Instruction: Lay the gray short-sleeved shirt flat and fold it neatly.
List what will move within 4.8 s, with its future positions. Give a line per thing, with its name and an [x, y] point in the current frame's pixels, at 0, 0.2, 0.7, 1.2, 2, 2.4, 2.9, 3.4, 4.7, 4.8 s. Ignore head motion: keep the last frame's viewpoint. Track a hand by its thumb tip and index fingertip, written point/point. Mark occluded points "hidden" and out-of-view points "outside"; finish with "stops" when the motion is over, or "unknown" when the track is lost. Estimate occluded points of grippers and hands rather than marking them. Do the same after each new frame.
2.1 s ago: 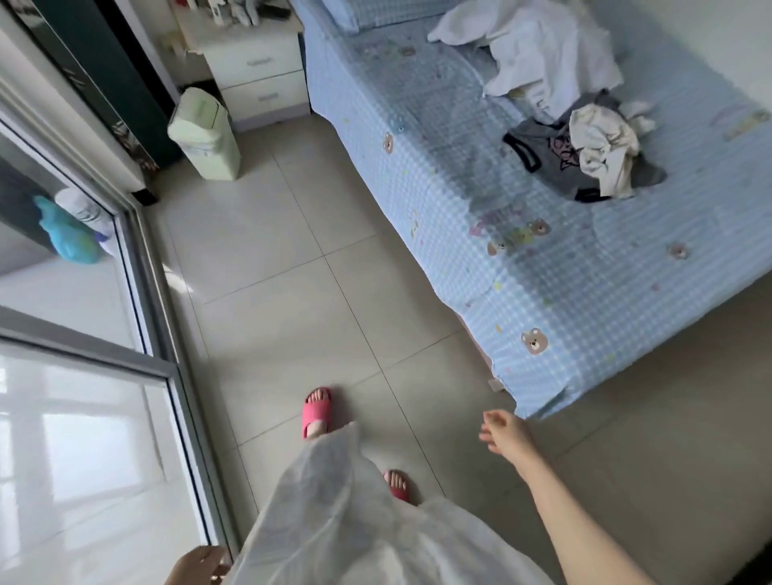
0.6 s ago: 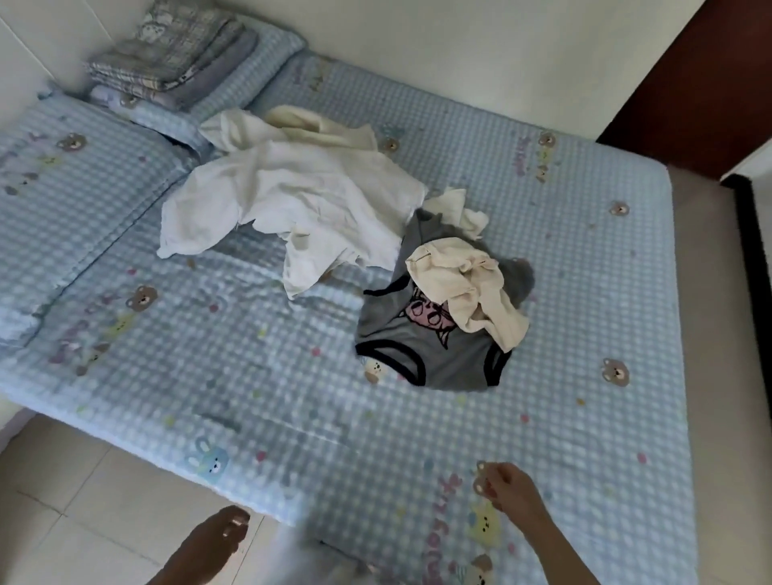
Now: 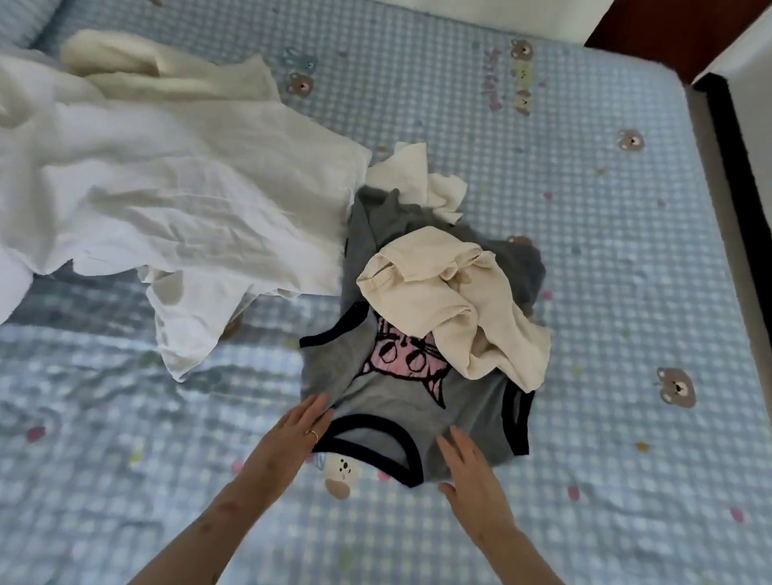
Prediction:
gray cat-print short-sleeved shirt: [410, 356] [409, 357] [420, 378] outside outside [609, 582] outside outside outside outside
left hand: [281, 485]/[318, 429] [295, 467]/[316, 430] [265, 505]/[296, 480] outside outside unknown
right hand: [437, 475]/[439, 428] [456, 497]/[443, 457] [544, 536]/[523, 499] outside outside unknown

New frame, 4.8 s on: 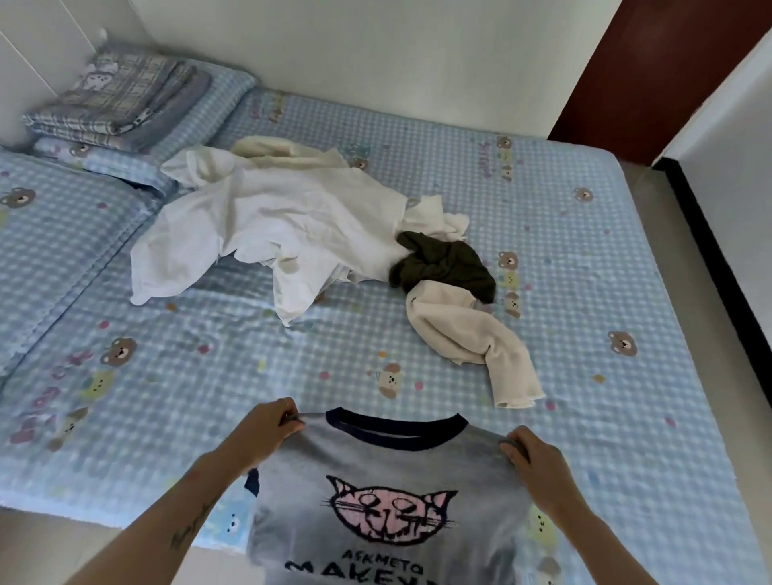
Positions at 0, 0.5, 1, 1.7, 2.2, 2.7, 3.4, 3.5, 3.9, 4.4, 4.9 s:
gray cat-print short-sleeved shirt: [390, 516] [385, 431] [381, 434] [416, 446] [406, 425] [375, 456] [377, 469] [377, 475] [374, 474] [376, 446] [376, 449]
cream-white sleeveless top with gold star: [475, 338] [475, 338] [484, 321] [494, 317] stops
left hand: [300, 421]/[285, 430] [331, 348]/[325, 353] [331, 378]/[331, 360] [432, 369]/[441, 360] [280, 397]/[281, 395] [271, 492]/[256, 475] [256, 565]/[250, 559] [244, 568]/[246, 564] [260, 447]/[265, 443] [279, 496]/[277, 485] [241, 512]/[259, 496]
right hand: [504, 446]/[510, 460] [459, 361]/[464, 368] [514, 366]/[510, 351] [504, 396]/[506, 393] [339, 375]/[326, 357] [397, 458]/[396, 427] outside/[510, 571] outside/[512, 578] [505, 479]/[506, 477] [467, 548]/[465, 514] [503, 547]/[489, 519]

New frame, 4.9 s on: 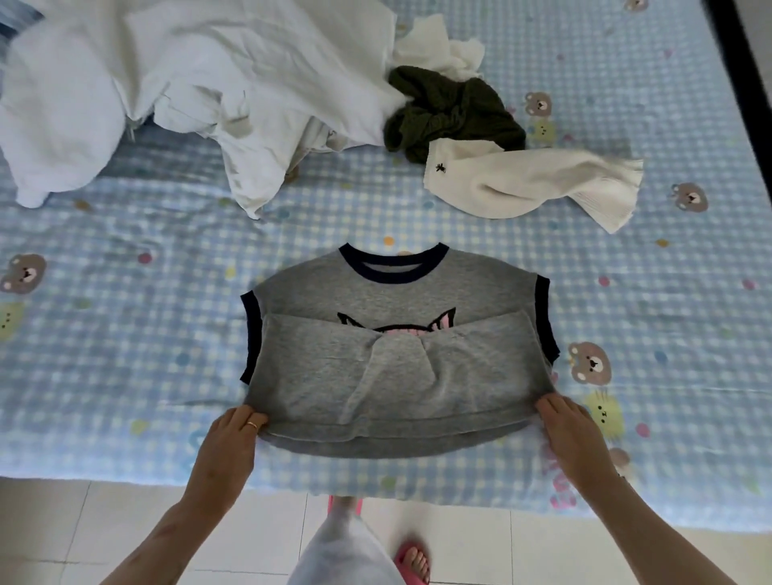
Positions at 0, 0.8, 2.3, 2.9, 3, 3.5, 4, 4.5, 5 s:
gray cat-print short-sleeved shirt: [396, 356] outside [388, 238] [396, 272] [396, 276] [404, 320] [425, 318] [517, 308] [426, 267]
left hand: [238, 449]/[258, 428] outside [256, 246]/[255, 245] [301, 401]/[315, 382] [275, 403]/[291, 380] [269, 454]/[295, 423] [336, 433]/[336, 398] [522, 294]/[550, 293] [349, 290]/[373, 282]
right hand: [560, 444]/[543, 417] outside/[661, 583] [531, 244]/[530, 252] [487, 385]/[483, 366] [520, 394]/[491, 357] [501, 418]/[503, 387] [541, 379]/[543, 368] [542, 398]/[563, 368] [398, 392]/[400, 362]

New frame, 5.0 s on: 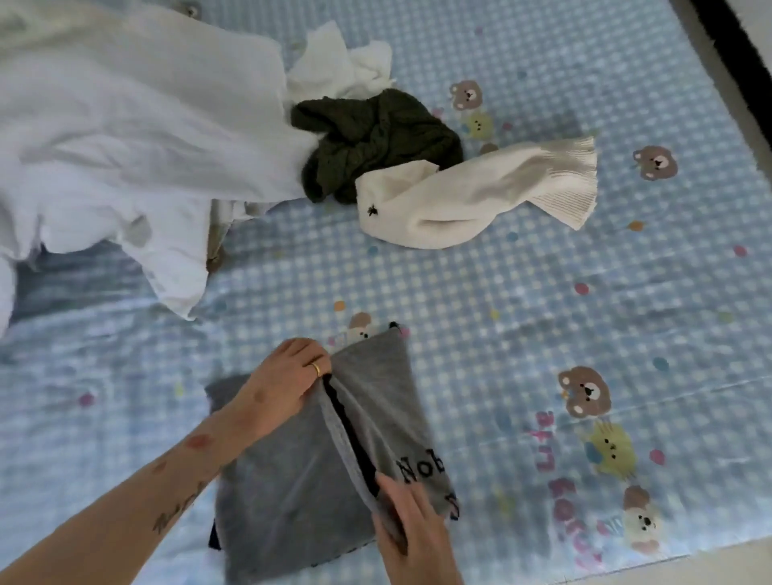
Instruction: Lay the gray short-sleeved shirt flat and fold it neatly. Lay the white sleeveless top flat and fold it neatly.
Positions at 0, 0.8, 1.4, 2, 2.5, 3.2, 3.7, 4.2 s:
gray cat-print short-sleeved shirt: [332, 458] [289, 469] [327, 427] [667, 328] [708, 323] [668, 290] stops
cream-white sleeveless top with gold star: [474, 193] [474, 193] [474, 193] [474, 193] [474, 193] [475, 188] [469, 322] [457, 348]
left hand: [300, 393]/[323, 378] [238, 533]/[222, 508] [342, 506]/[325, 513] [554, 320]/[540, 325] [638, 362]/[622, 367] [410, 201]/[386, 187] [369, 354]/[371, 341] [404, 276]/[370, 276]
right hand: [371, 518]/[366, 480] [317, 369]/[328, 352] [399, 387]/[415, 389] [735, 269]/[753, 286] outside [518, 184]/[506, 160] [508, 367]/[529, 366] [472, 317]/[464, 310]

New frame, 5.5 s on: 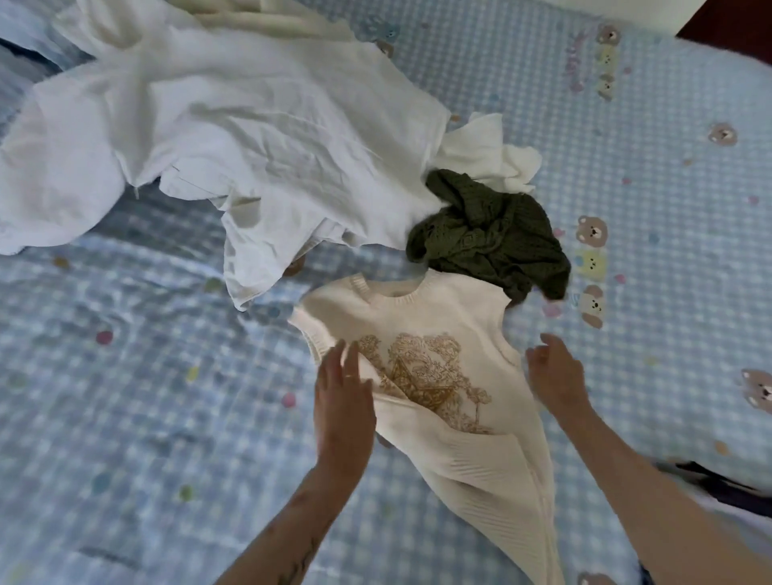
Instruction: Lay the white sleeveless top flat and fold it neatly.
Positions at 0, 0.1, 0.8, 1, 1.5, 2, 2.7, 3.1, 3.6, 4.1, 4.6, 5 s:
cream-white sleeveless top with gold star: [440, 398] [448, 398] [417, 468] [406, 503] [407, 488] [403, 445] [417, 516] [410, 536] [410, 532] [414, 514] [395, 511] [455, 530]
left hand: [370, 385]/[355, 346] [437, 453]/[443, 414] outside outside [296, 504]/[281, 477] [331, 342]/[331, 311] [345, 512]/[342, 522] outside [292, 446]/[289, 429] [327, 548]/[311, 501] [314, 578]/[295, 571] outside
right hand: [530, 349]/[541, 338] [537, 421]/[543, 408] [555, 572]/outside outside [511, 469]/[526, 433] [484, 353]/[487, 324] [545, 537]/[521, 509] outside [534, 464]/[536, 462] [499, 497]/[506, 469] [312, 424]/[308, 410] [451, 455]/[438, 444]

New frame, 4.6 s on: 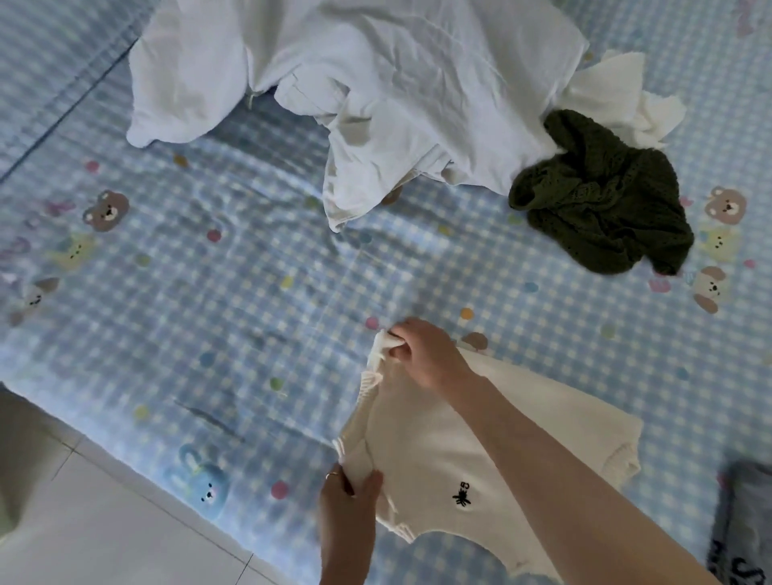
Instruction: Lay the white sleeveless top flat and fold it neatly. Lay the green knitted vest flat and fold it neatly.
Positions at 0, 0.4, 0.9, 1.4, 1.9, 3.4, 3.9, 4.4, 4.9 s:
cream-white sleeveless top with gold star: [464, 440] [505, 457] [522, 461] [530, 471] outside hidden outside stops
green knitted vest: [603, 195] [603, 195] [603, 195] [603, 195] [603, 195] [608, 191] [585, 222] [540, 299] [495, 408]
left hand: [380, 480]/[363, 470] [447, 538]/[445, 502] [618, 578]/[576, 534] [538, 501]/[515, 490] outside [543, 246]/[554, 218] [466, 275]/[494, 268] [382, 381]/[403, 377] [304, 567]/[335, 527]
right hand: [393, 347]/[390, 334] [533, 401]/[522, 388] [658, 408]/[634, 389] [655, 449]/[658, 456] outside [603, 245]/[602, 247] [622, 308]/[622, 270] [635, 502]/[605, 442] outside/[527, 573]

